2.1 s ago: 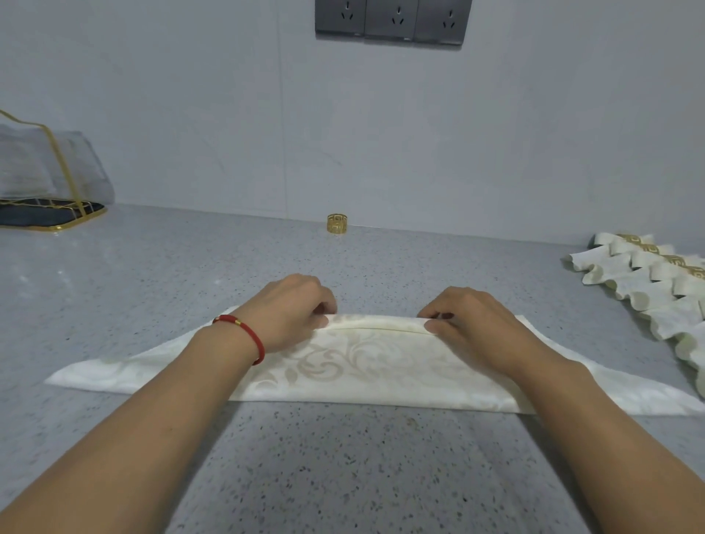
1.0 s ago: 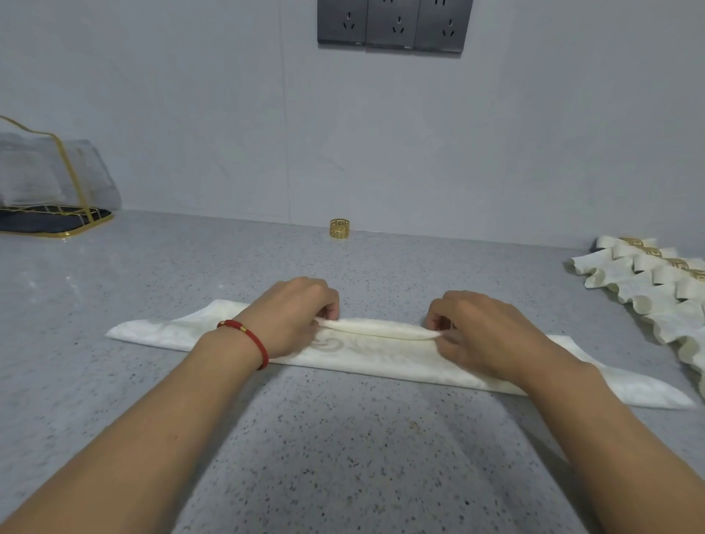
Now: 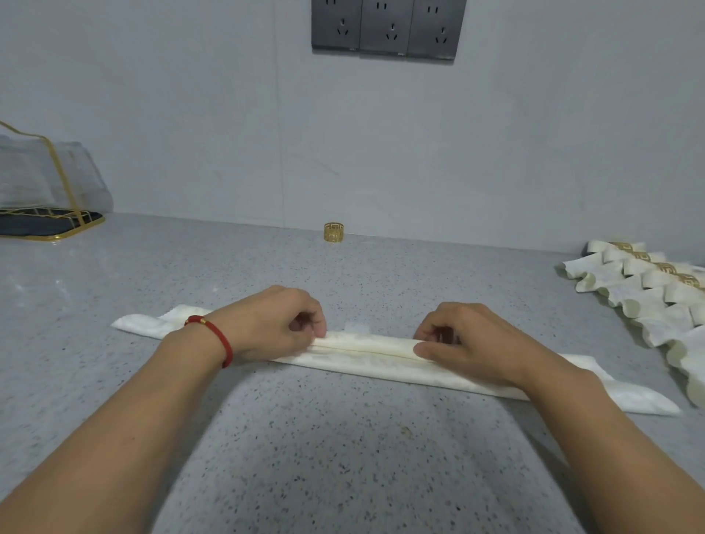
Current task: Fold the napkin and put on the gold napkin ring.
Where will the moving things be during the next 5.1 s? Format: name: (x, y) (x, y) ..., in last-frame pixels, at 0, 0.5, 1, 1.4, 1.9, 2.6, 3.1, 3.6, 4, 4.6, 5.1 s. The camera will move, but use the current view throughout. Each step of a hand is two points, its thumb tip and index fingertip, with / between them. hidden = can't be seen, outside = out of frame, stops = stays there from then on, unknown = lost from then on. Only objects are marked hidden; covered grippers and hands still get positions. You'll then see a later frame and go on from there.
cream cloth napkin: (369, 356) (366, 345) (367, 349) (359, 356) (353, 358) (362, 358) (385, 359) (383, 359) (393, 362) (382, 363) (383, 364)
left hand: (313, 333)/(324, 335) (320, 329)/(331, 328) (343, 329)/(348, 328) (341, 348)/(343, 342) (341, 353)/(321, 354) (332, 364)/(345, 361) (366, 360)/(346, 361) (364, 362)/(339, 354) (359, 361)/(332, 353) (361, 354)/(354, 350) (381, 361)/(358, 354)
right hand: (415, 344)/(419, 346) (409, 335)/(412, 332) (394, 334)/(400, 336) (366, 315)/(375, 309) (351, 343)/(377, 305) (351, 344)/(378, 310) (426, 334)/(439, 353) (412, 348)/(414, 329) (426, 358)/(419, 357) (395, 361)/(414, 349) (390, 363)/(408, 346)

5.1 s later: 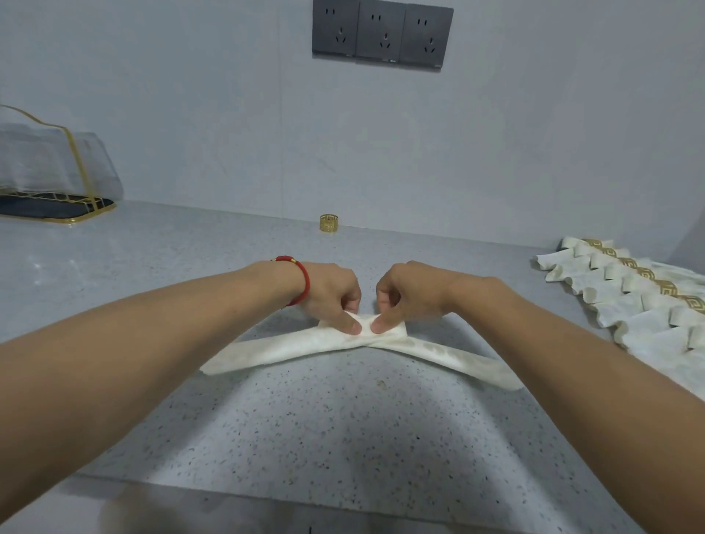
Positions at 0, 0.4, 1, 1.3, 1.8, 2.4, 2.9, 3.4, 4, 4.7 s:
cream cloth napkin: (366, 333) (356, 319) (334, 284) (307, 263) (302, 260) (324, 264) (347, 265) (354, 272) (370, 277) (380, 285)
gold napkin ring: (328, 222) (328, 222) (328, 222) (328, 222) (336, 227) (443, 281) (427, 281) (416, 297) (396, 274) (402, 289)
left hand: (364, 330)/(345, 324) (354, 314)/(346, 305) (324, 286)/(317, 283) (291, 265)/(290, 260) (285, 269)/(289, 262) (304, 290)/(299, 283) (325, 282)/(319, 278) (328, 285)/(324, 282) (354, 292)/(348, 290) (354, 298)/(351, 296)
right hand: (372, 331)/(388, 318) (370, 319)/(369, 313) (337, 281)/(326, 279) (332, 240)/(333, 236) (334, 230)/(340, 235) (436, 275)/(458, 268) (423, 278)/(429, 256) (404, 319)/(416, 286) (390, 281)/(417, 268) (406, 285)/(403, 284)

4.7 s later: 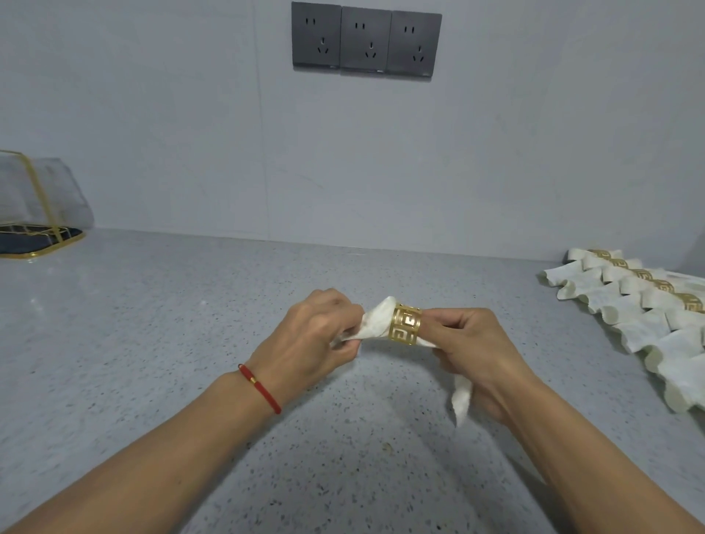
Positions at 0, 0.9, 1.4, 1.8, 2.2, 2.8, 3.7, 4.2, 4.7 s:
cream cloth napkin: (379, 320) (373, 337) (360, 345) (363, 321) (372, 327) (373, 334) (454, 316) outside outside
gold napkin ring: (404, 324) (405, 332) (379, 331) (352, 321) (380, 325) (376, 333) (469, 316) outside outside
left hand: (349, 336)/(345, 337) (392, 360)/(387, 287) (385, 320)/(391, 312) (359, 330)/(362, 305) (361, 324)/(360, 302) (372, 340)/(372, 309) (441, 304)/(437, 302) outside outside
right hand: (409, 320)/(406, 318) (397, 331)/(397, 331) (387, 328)/(383, 334) (410, 320)/(398, 322) (410, 310)/(411, 314) (403, 314)/(406, 318) (505, 294)/(513, 319) outside outside

